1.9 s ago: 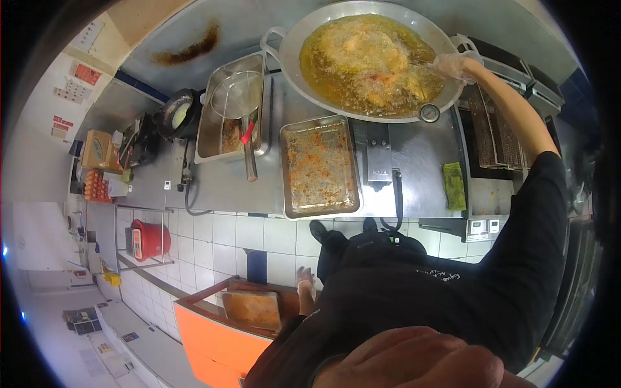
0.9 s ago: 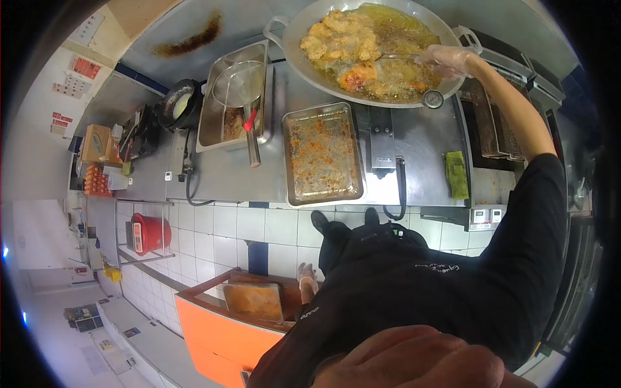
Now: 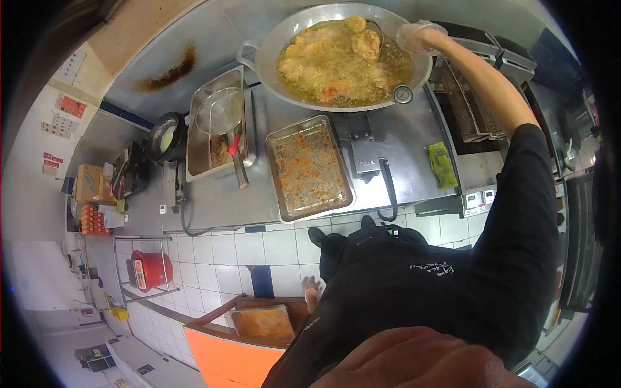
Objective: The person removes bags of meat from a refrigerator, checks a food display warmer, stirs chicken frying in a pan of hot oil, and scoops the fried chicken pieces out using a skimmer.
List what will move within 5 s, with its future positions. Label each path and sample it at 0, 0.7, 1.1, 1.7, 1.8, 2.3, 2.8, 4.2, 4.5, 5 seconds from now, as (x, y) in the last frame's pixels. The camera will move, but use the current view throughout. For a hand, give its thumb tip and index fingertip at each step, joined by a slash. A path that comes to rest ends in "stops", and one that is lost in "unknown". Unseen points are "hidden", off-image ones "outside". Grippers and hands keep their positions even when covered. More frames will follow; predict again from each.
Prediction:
small mesh skimmer with wire handle: (378, 36) (349, 34) (304, 59) (322, 38) (338, 31) (400, 41) (369, 55) (362, 43) (357, 50) (318, 56)
batch of fried chicken pieces: (335, 56) (335, 65) (335, 65) (335, 65) (330, 64) (337, 62) (329, 61) (328, 60) (332, 69) (344, 68)
right hand: (416, 49)/(417, 47) (398, 41)/(401, 40) (355, 63)/(361, 62) (374, 46)/(375, 46) (392, 40)/(393, 40) (430, 51)/(434, 54) (381, 59)/(389, 60) (393, 61)/(400, 64) (399, 70)/(399, 68) (372, 78)/(373, 74)

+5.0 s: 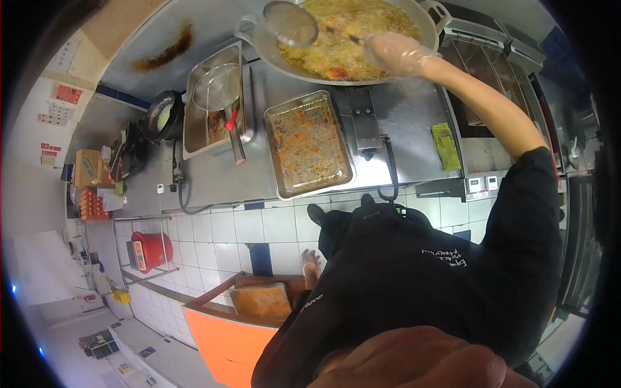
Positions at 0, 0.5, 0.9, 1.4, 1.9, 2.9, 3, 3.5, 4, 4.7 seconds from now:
small mesh skimmer with wire handle: (318, 28) (325, 33) (359, 23) (392, 16) (358, 27) (369, 18) (366, 18) (348, 15) (297, 31) (294, 19)
batch of fried chicken pieces: (345, 41) (331, 48) (339, 45) (340, 42) (325, 38) (333, 37) (330, 38) (337, 42) (337, 42) (318, 42)
left hand: (312, 249)/(306, 247) (313, 255)/(306, 253) (312, 256)/(306, 254) (310, 253)/(304, 252) (311, 258)/(305, 256) (312, 252)/(306, 250) (313, 253)/(306, 251) (310, 248)/(304, 246) (287, 240)/(283, 237) (257, 234)/(255, 232)
right hand: (375, 52)/(376, 47) (364, 51)/(365, 46) (394, 24)/(398, 25) (425, 35)/(428, 35) (384, 32)/(396, 34) (402, 39)/(407, 40) (398, 38)/(401, 38) (406, 36)/(404, 28) (349, 43)/(356, 41) (340, 42)/(341, 40)

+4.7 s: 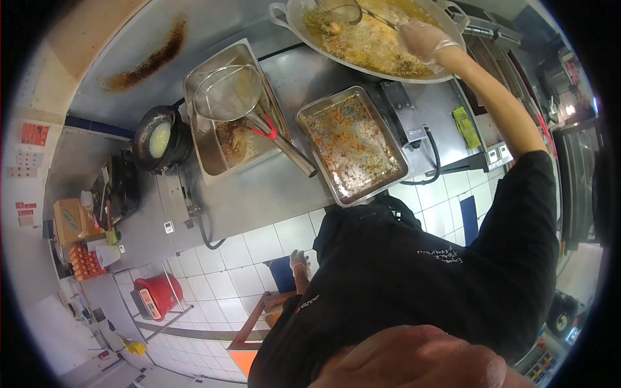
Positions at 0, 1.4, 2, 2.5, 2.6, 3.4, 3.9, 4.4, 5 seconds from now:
small mesh skimmer with wire handle: (361, 11) (424, 7) (441, 28) (417, 30) (416, 30) (431, 21) (405, 4) (390, 39) (392, 17)
batch of fried chicken pieces: (367, 37) (375, 33) (382, 31) (369, 31) (369, 33) (377, 33) (371, 30) (371, 30) (381, 29)
left hand: (302, 251)/(296, 248) (302, 244)/(295, 241) (333, 248)/(325, 247) (350, 258)/(342, 259) (350, 260)/(341, 260) (351, 260)/(342, 260) (350, 263)/(348, 259) (353, 260)/(346, 260) (352, 261)/(343, 261)
right hand: (415, 41)/(414, 39) (462, 34)/(461, 29) (460, 47)/(464, 51) (433, 36)/(440, 40) (433, 35)/(442, 40) (454, 40)/(456, 42) (445, 27)/(437, 20) (440, 53)/(438, 52) (439, 38)/(433, 36)

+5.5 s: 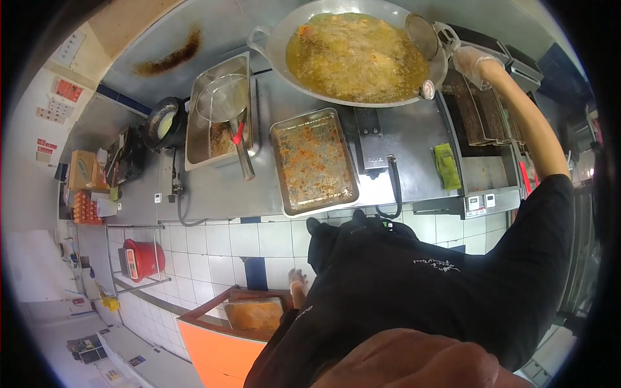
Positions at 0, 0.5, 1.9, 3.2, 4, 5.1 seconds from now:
small mesh skimmer with wire handle: (435, 46) (402, 63) (388, 51) (368, 54) (354, 78) (359, 97)
red-handled metal tongs: (241, 127) (241, 127) (241, 127) (204, 138) (200, 152) (212, 145)
batch of fried chicken pieces: (355, 56) (349, 53) (336, 60) stops
left hand: (301, 270)/(296, 267) (301, 273)/(295, 268) (241, 205)/(241, 201) (193, 148)/(189, 152) (189, 164)/(185, 168) (205, 158)/(199, 165)
right hand: (465, 68)/(467, 66) (423, 66)/(429, 72) (444, 79)/(430, 59) (407, 94)/(415, 93) (369, 139)/(375, 140) (360, 158)/(369, 155)

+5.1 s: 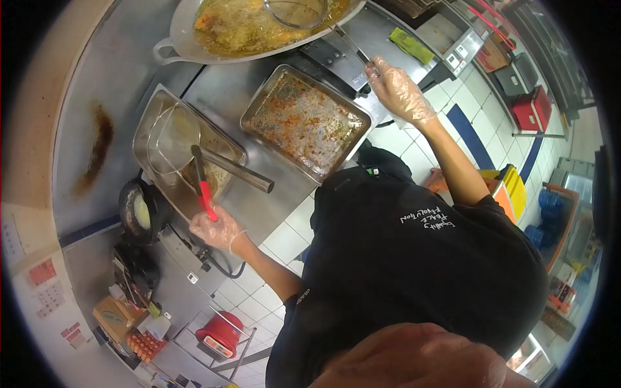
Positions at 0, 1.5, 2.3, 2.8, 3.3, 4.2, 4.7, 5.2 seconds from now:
small mesh skimmer with wire handle: (326, 21) (312, 23) (304, 25) (304, 26) (301, 26) (301, 27) (302, 29) (309, 17)
red-handled metal tongs: (204, 184) (215, 202) (206, 193) (196, 199) (176, 226) (210, 212) (220, 201) (223, 183)
left hand: (213, 200)/(212, 212) (225, 213)/(225, 220) (212, 202)/(205, 208) (197, 207)/(194, 214) (180, 249)/(190, 259) (208, 217)/(213, 230) (222, 169)/(220, 179) (249, 165)/(251, 167)
right hand: (371, 74)/(374, 67) (360, 70)/(362, 70) (358, 72)/(360, 70) (355, 71)/(357, 74) (352, 73)/(354, 74) (357, 72)/(358, 70) (354, 71)/(358, 73) (358, 59)/(362, 62)

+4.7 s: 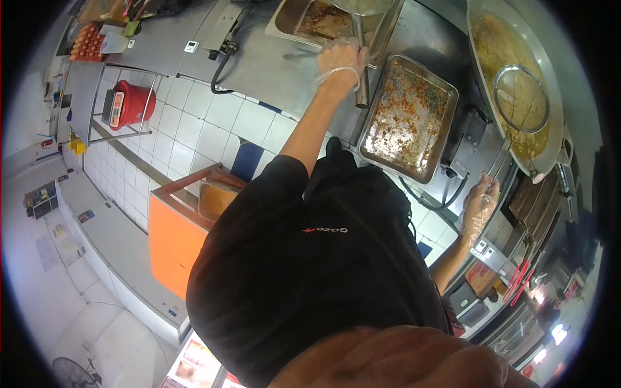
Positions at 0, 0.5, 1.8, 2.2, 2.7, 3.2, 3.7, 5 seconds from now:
small mesh skimmer with wire handle: (513, 131) (523, 138) (568, 182) (567, 178) (557, 167) (555, 156) (553, 127) (548, 127)
large mesh skimmer with thick steel handle: (357, 19) (364, 23) outside (498, 17) (497, 27) (510, 77) (516, 111) (515, 110)
red-handled metal tongs: (312, 50) (334, 50) stops
batch of fried chicken pieces: (510, 78) (510, 78) (510, 78) (510, 78) (511, 88) (518, 90) (511, 79) (503, 62)
left hand: (366, 51)/(350, 50) (380, 81)/(375, 81) (390, 124)/(386, 134) (487, 107)/(448, 94) (488, 87)/(463, 67) (507, 125)/(489, 128) (513, 149)/(503, 159) (500, 181)/(494, 176)
right hand: (486, 176)/(482, 177) (495, 178)/(491, 180) (550, 213)/(550, 208) (562, 193)/(563, 190) (554, 191)/(554, 192) (554, 169)/(553, 175) (553, 154)/(548, 158) (544, 157)/(544, 154)

